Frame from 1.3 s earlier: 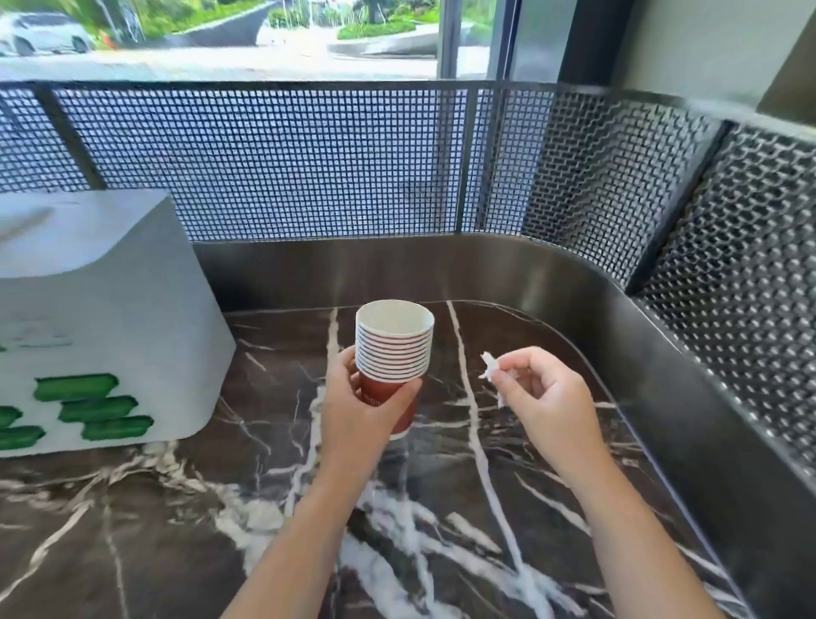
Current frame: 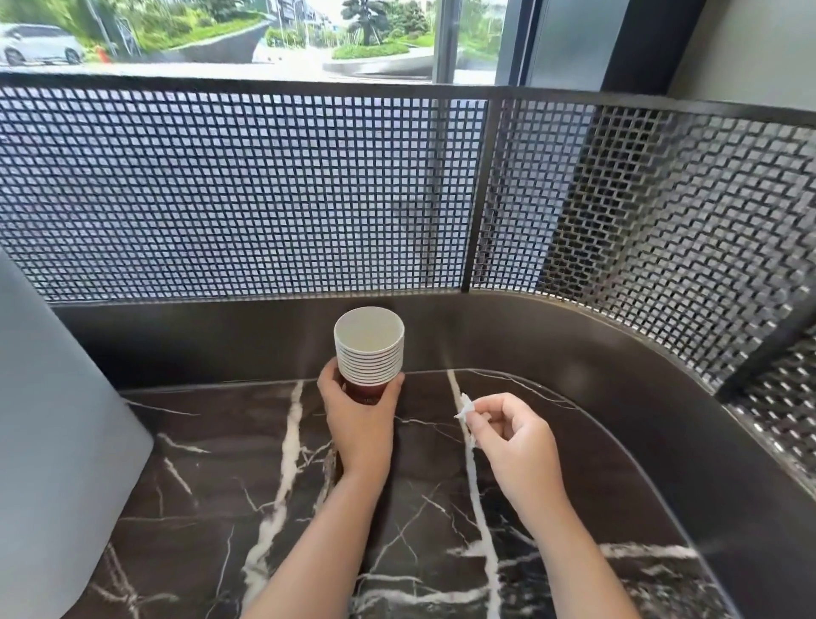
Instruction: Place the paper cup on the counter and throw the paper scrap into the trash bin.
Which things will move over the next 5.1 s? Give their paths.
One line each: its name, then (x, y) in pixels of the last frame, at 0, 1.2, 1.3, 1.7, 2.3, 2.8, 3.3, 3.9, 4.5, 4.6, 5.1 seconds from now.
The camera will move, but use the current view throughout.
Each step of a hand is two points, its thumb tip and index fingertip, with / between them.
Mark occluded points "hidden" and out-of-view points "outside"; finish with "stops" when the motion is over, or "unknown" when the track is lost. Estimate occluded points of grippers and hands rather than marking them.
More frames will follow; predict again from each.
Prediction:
white paper scrap: (465, 410) (485, 457) (485, 474) (499, 586) outside hidden hidden outside outside outside hidden
left hand: (399, 375)/(343, 355) (392, 425)/(345, 394) (390, 459)/(352, 421) outside/(360, 559) outside unknown
right hand: (464, 413)/(465, 420) (484, 460)/(485, 472) (485, 478)/(485, 486) (497, 582)/(499, 598) outside unknown

